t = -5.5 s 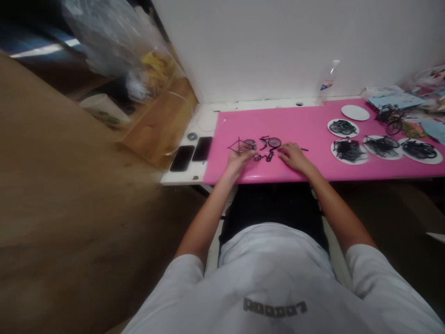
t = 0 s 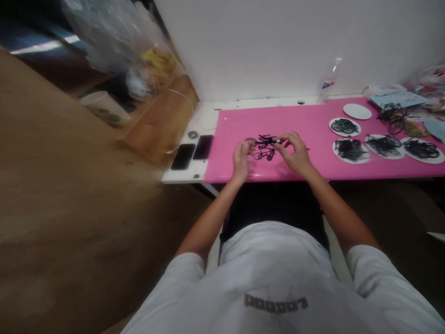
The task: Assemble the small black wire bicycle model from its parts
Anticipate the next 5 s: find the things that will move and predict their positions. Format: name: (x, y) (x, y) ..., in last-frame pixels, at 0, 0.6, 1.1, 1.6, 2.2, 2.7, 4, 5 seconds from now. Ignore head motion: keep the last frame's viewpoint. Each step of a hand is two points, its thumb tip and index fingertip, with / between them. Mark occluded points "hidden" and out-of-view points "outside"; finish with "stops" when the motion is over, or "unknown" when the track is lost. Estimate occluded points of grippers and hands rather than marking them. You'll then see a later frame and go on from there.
black wire bicycle frame: (266, 146) (263, 158) (264, 162) (262, 160) (258, 160) (258, 160) (243, 154) (247, 158)
left hand: (246, 141)/(254, 145) (265, 149)/(264, 148) (267, 150)/(267, 153) (263, 147)/(262, 148) (257, 144)/(257, 147) (258, 144)/(257, 147) (239, 140)/(240, 144) (246, 144)/(246, 147)
right hand: (274, 144)/(273, 142) (268, 152)/(268, 150) (266, 154)/(268, 151) (277, 143)/(273, 143) (277, 154)/(274, 154) (279, 153)/(276, 154) (269, 160)/(266, 154) (266, 167)/(263, 150)

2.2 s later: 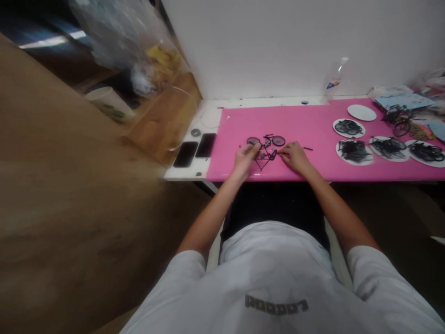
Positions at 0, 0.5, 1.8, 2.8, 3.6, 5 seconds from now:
black wire bicycle frame: (261, 160) (261, 160) (246, 153) (250, 157) stops
left hand: (260, 143)/(260, 146) (261, 143)/(260, 147) (242, 139)/(243, 143) (249, 143)/(249, 146) stops
right hand: (280, 153)/(276, 154) (281, 153)/(278, 154) (271, 159)/(269, 153) (269, 167)/(265, 149) (270, 166)/(266, 146) (273, 157)/(270, 156)

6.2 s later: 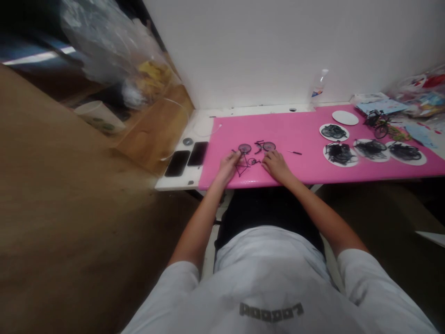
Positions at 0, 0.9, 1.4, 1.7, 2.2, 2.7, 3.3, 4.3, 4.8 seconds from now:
black wire bicycle frame: (241, 164) (250, 164) (257, 164) stops
left hand: (241, 151)/(241, 154) (253, 152)/(250, 152) (265, 157)/(262, 154) stops
right hand: (262, 163)/(262, 164) (271, 148)/(268, 152) (268, 150)/(267, 151) (266, 151)/(266, 153) stops

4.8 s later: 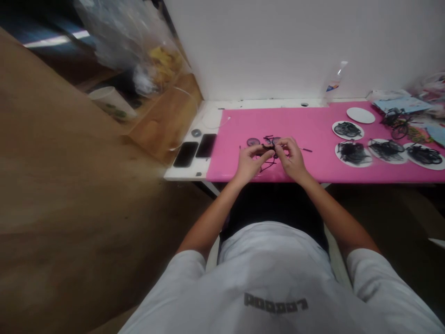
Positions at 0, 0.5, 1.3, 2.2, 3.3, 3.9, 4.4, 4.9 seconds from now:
small black-handled screwdriver: (307, 150) (307, 150) (307, 150) (307, 150) (307, 150) (306, 148) (306, 147) (299, 135)
right hand: (277, 147)/(275, 148) (276, 148)/(275, 148) (275, 148)/(274, 149) (274, 148)/(273, 149) (273, 152)/(274, 152) (293, 142)/(291, 142) (308, 148)/(307, 149) (301, 129)/(303, 130)

